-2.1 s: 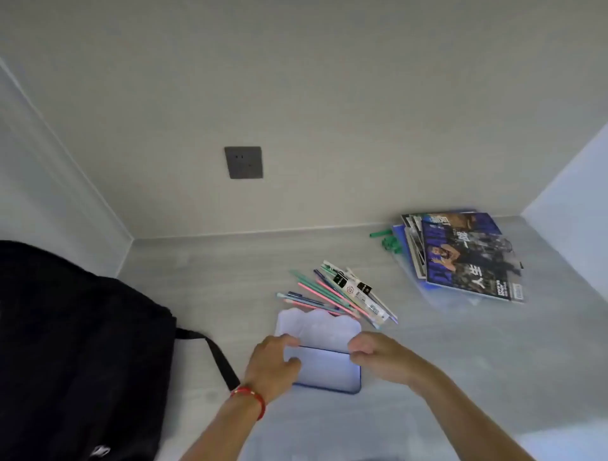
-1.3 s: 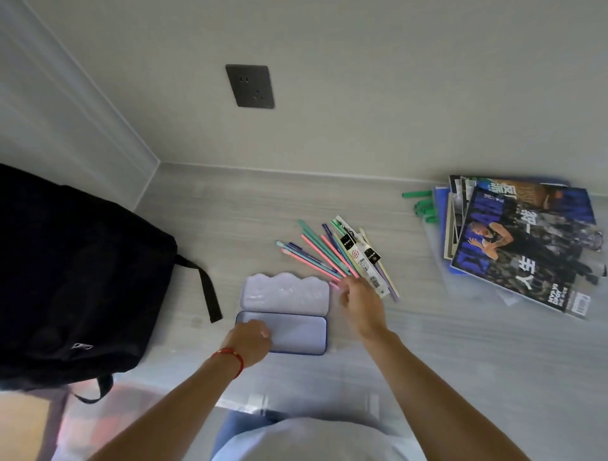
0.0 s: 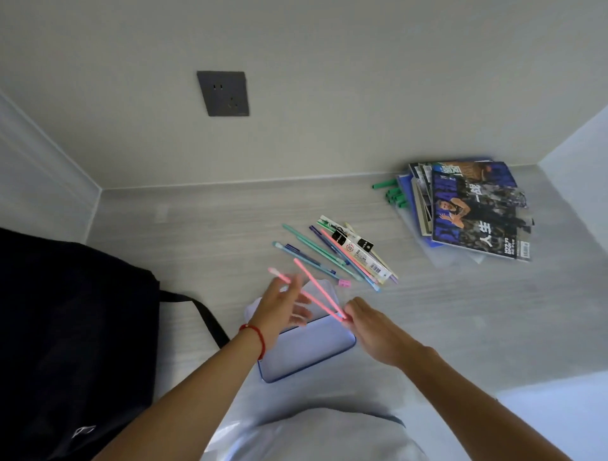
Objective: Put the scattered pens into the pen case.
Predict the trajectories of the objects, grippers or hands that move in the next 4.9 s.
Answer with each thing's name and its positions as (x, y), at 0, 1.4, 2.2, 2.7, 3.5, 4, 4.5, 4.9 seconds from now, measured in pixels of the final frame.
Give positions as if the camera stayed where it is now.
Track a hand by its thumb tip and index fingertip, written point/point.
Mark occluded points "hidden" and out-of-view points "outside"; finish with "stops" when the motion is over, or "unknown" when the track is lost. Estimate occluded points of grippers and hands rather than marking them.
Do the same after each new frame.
lavender tin pen case: (302, 333) (300, 332) (302, 330) (303, 329) (309, 313) stops
pair of pink pencils: (313, 292) (323, 353) (329, 344) stops
pink pencil: (347, 254) (347, 254) (347, 253) (347, 262) (314, 328) (312, 337) stops
light blue pencil: (358, 269) (358, 269) (358, 269) (358, 269) (358, 269) (358, 269) (361, 267) (347, 284)
left hand: (301, 280)/(304, 289) (278, 370)/(296, 370) (288, 352)/(292, 349) (254, 345)/(265, 325) (260, 323)/(269, 300) (282, 346)/(291, 329) (274, 339)/(289, 328) (299, 309)/(308, 293)
right hand: (346, 320)/(351, 320) (334, 334)/(330, 332) (366, 281)/(368, 273) (377, 286)/(381, 278) (351, 320)/(352, 318) (347, 311)/(348, 309) (379, 293)/(381, 293) (369, 277)/(366, 274)

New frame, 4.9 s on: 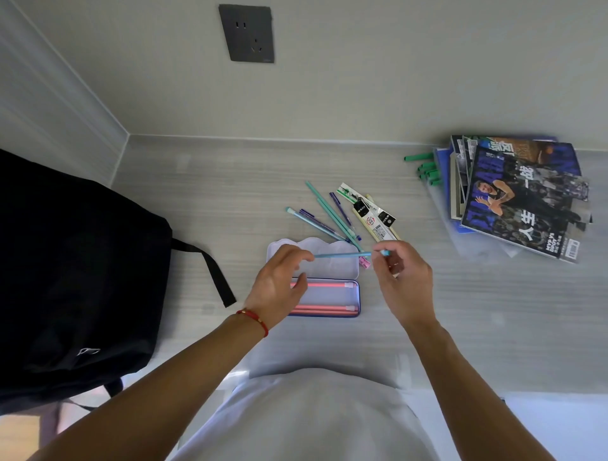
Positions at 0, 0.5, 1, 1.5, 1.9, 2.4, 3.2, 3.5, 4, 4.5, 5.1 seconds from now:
light blue pencil: (346, 255) (288, 279) (290, 300) (314, 304) stops
pair of green pencils: (333, 215) (333, 215) (333, 215) (325, 205) (327, 217) (293, 260) (312, 282) (310, 292) (313, 293) stops
left hand: (301, 274)/(312, 260) (269, 281)/(280, 273) (274, 295)/(283, 286) (267, 286)/(279, 279) (266, 281)/(276, 268) (274, 224)/(280, 225) (272, 274)/(284, 272) (272, 290)/(280, 286) (277, 281)/(284, 280) (285, 288)/(286, 282) (284, 286)/(284, 288)
right hand: (379, 253)/(376, 249) (307, 277)/(311, 286) (296, 293)/(297, 288) (349, 229)/(347, 220) (359, 235)/(354, 226) (306, 264)/(310, 268) (353, 285)/(350, 290) (347, 290)/(347, 289) (348, 298)/(350, 289) stops

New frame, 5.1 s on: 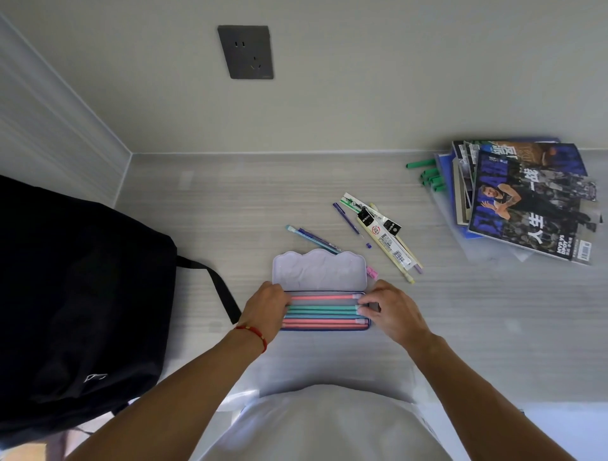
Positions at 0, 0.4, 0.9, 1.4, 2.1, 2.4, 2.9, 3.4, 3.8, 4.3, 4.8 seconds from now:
light blue pencil: (313, 240) (313, 240) (307, 238) (308, 243) (315, 302) (308, 304) (330, 308) stops
yellow and purple pencil pair: (406, 250) (406, 250) (406, 250) (406, 250) (406, 250) (406, 250) (406, 250) (406, 250) (401, 244) (422, 244) (332, 302)
left hand: (292, 300)/(292, 302) (289, 300)/(287, 301) (279, 295)/(281, 297) (277, 283)/(277, 287) (266, 293)/(271, 297) (270, 295)/(275, 299) (303, 320)/(305, 296) (304, 306)/(310, 294) (312, 310)/(325, 295) (322, 307)/(333, 291) (285, 266)/(303, 276)
right hand: (357, 310)/(361, 303) (343, 258)/(342, 258) (334, 238)/(330, 232) (342, 243)/(335, 237) (361, 311)/(350, 296) (350, 306)/(338, 297) (357, 306)/(358, 298) (417, 267)/(422, 254) (412, 268)/(423, 263) (434, 274)/(431, 285) (372, 334)/(376, 335)

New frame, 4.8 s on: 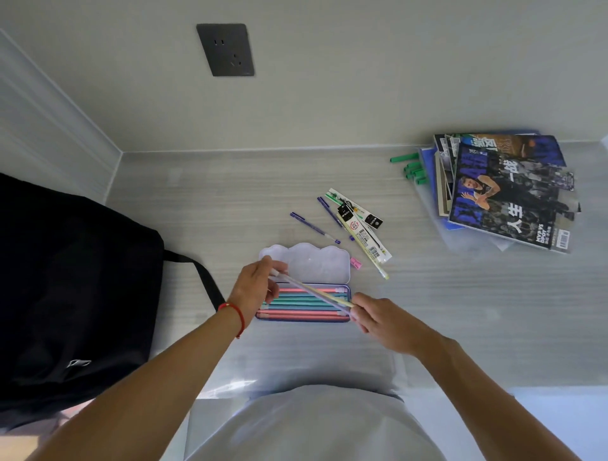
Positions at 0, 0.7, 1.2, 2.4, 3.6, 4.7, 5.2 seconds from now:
yellow and purple pencil pair: (313, 291) (297, 295) (302, 286) (305, 289) stops
pale yellow pencil: (365, 249) (365, 249) (365, 249) (365, 249) (363, 246) (303, 303) (307, 304)
left hand: (267, 256)/(286, 266) (261, 287)/(268, 279) (263, 282)/(264, 282) (268, 286)/(265, 285) (268, 278)/(268, 278) (272, 305)/(270, 291) (279, 284)/(277, 276)
right hand: (353, 322)/(357, 323) (336, 299)/(342, 313) (344, 285)/(340, 284) (346, 290)/(349, 286) (378, 277)/(386, 265) (343, 308)/(343, 304) (368, 253)/(372, 237)

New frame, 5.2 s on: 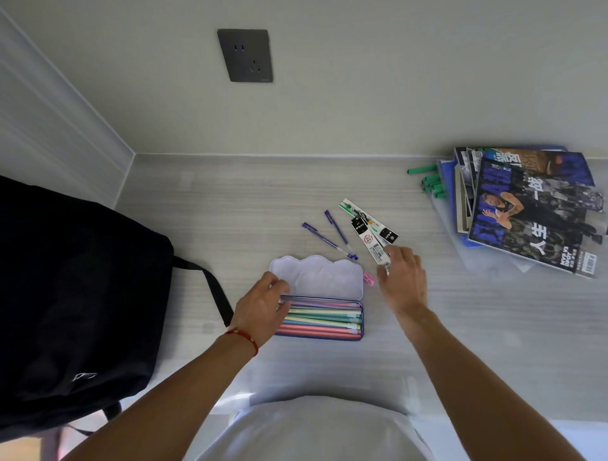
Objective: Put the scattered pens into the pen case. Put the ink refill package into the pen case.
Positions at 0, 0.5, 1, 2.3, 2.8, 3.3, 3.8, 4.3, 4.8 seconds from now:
lavender tin pen case: (316, 298) (318, 299) (316, 298) (311, 299) (313, 301) (328, 302) (335, 305) (316, 301) (316, 301)
pair of dark blue gel pens: (335, 237) (331, 232) (340, 234) (298, 327) (309, 330) stops
white ink refill packages: (370, 234) (370, 234) (370, 234) (370, 234) (366, 232) (374, 237) (391, 251) (366, 275) (325, 314)
left hand: (289, 299)/(288, 290) (284, 287)/(287, 280) (262, 300)/(262, 299) (264, 314)/(274, 303) (273, 301)/(281, 296) (281, 309)/(291, 295) (304, 297)/(317, 283) (322, 289)/(319, 263) (309, 299)/(303, 290)
right hand: (382, 269)/(387, 253) (339, 250)/(350, 241) (359, 255)/(357, 249) (321, 330)/(325, 329) (369, 263)/(372, 242) (382, 257)/(388, 249) (409, 277)/(406, 269) (380, 296)/(382, 289) (337, 321)/(341, 313)

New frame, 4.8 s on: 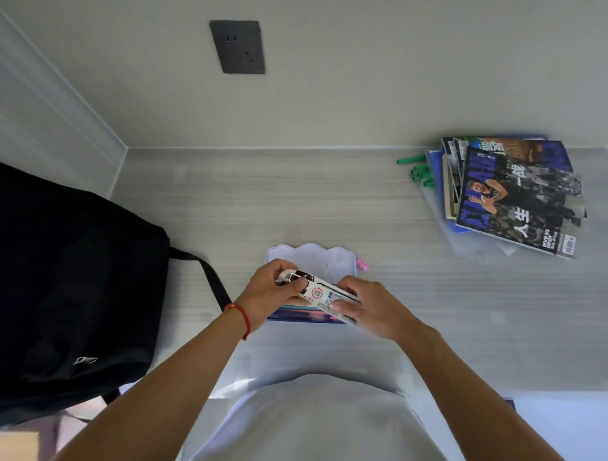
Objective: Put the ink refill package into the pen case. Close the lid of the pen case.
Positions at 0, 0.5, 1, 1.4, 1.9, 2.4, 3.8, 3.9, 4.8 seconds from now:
white ink refill packages: (320, 293) (313, 288) (308, 291) (308, 304) (307, 301) (312, 300) stops
left hand: (304, 282)/(299, 275) (290, 279)/(290, 278) (287, 287)/(286, 283) (283, 304)/(285, 300) (279, 296)/(282, 289) (284, 305)/(286, 287) (266, 287)/(268, 275) (265, 286)/(269, 272) (265, 254)/(272, 262)
right hand: (332, 303)/(336, 295) (342, 288)/(340, 283) (335, 287)/(334, 284) (336, 300)/(337, 295) (330, 300)/(337, 290) (346, 305)/(346, 292) (355, 309)/(354, 303) (365, 293)/(362, 287) (372, 263)/(365, 254)

